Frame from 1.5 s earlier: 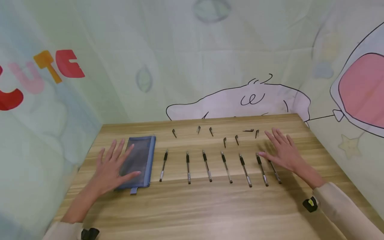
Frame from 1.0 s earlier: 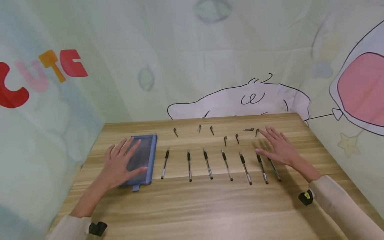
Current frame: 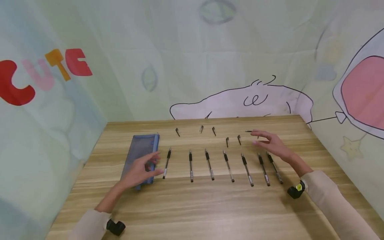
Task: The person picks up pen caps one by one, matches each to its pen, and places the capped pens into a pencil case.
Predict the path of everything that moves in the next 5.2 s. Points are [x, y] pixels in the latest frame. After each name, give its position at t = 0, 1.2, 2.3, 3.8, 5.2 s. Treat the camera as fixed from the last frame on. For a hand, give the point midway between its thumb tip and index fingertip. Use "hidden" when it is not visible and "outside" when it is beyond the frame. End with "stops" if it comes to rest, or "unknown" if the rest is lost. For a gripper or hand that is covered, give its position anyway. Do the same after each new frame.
clear pen with black grip: [167, 163] [170, 163] [169, 162] [172, 162] [183, 158]
pen cap with black clip: [178, 132] [178, 132] [178, 132] [183, 125] [185, 133]
left hand: [155, 161] [165, 162] [164, 163] [167, 163] [177, 160]
right hand: [244, 137] [235, 138] [179, 129] [176, 126] [179, 135]

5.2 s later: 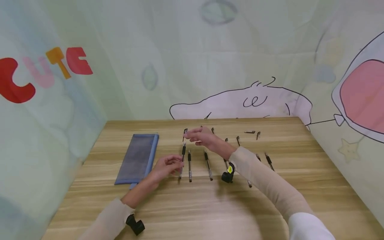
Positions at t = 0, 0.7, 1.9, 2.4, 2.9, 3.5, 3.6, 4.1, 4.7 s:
clear pen with black grip: [182, 159] [182, 160] [176, 154] [177, 152] [179, 160] [173, 159] stops
pen cap with black clip: [185, 133] [185, 136] [183, 137] [182, 134] [181, 142] [178, 141] [175, 140] [172, 145] [172, 146]
left hand: [176, 160] [177, 160] [173, 153] [174, 152] [174, 160] [169, 156] [167, 156] stops
right hand: [178, 135] [177, 138] [175, 138] [175, 137] [175, 142] [181, 141] [182, 142] [186, 144] [190, 144]

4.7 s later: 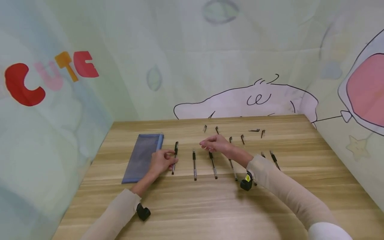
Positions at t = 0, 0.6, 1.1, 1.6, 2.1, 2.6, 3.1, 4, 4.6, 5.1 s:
clear pen with black grip: [194, 165] [194, 165] [194, 165] [194, 164] [196, 165] [195, 164] [193, 161] [192, 153] stops
pen cap with black clip: [205, 129] [205, 129] [205, 129] [205, 129] [205, 129] [205, 129] [205, 129] [206, 129] [203, 128] [197, 128]
left hand: [170, 155] [167, 156] [183, 161] [189, 165] [190, 167] [189, 166] [188, 162] [186, 155] stops
right hand: [194, 143] [195, 144] [198, 142] [200, 142] [200, 143] [201, 142] [204, 134] [199, 129] [196, 132] [191, 130]

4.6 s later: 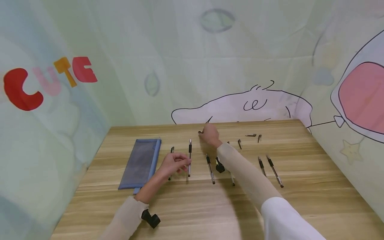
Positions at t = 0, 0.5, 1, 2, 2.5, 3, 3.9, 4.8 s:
clear pen with black grip: [190, 157] [192, 158] [195, 158] [197, 159] [197, 160] [197, 159] [193, 157] [200, 152]
left hand: [184, 160] [186, 160] [188, 161] [191, 162] [190, 162] [190, 161] [187, 157] [192, 152]

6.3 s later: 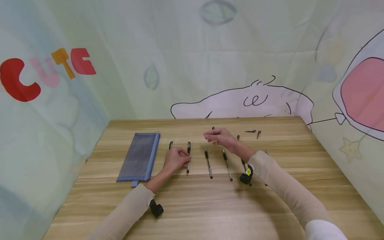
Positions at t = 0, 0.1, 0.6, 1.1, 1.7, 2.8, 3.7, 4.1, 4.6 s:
left hand: [183, 156] [183, 156] [181, 158] [190, 157] [204, 162] [204, 160] [202, 161] stops
right hand: [198, 135] [199, 135] [203, 139] [209, 141] [212, 140] [212, 128] [206, 129] stops

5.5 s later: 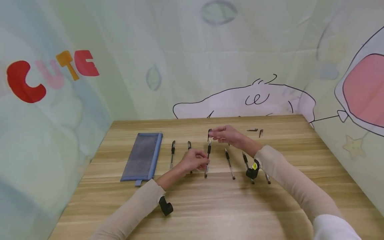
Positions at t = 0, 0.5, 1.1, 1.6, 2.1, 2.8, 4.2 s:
clear pen with black grip: [208, 158] [208, 157] [208, 154] [210, 150] [206, 149] [207, 151] [208, 159]
pen cap with black clip: [209, 134] [211, 135] [209, 136] [209, 133] [211, 132] [211, 135] [206, 145]
left hand: [202, 159] [202, 157] [202, 155] [204, 150] [201, 147] [202, 150] [202, 156]
right hand: [203, 133] [204, 135] [202, 136] [202, 134] [203, 134] [204, 136] [214, 139]

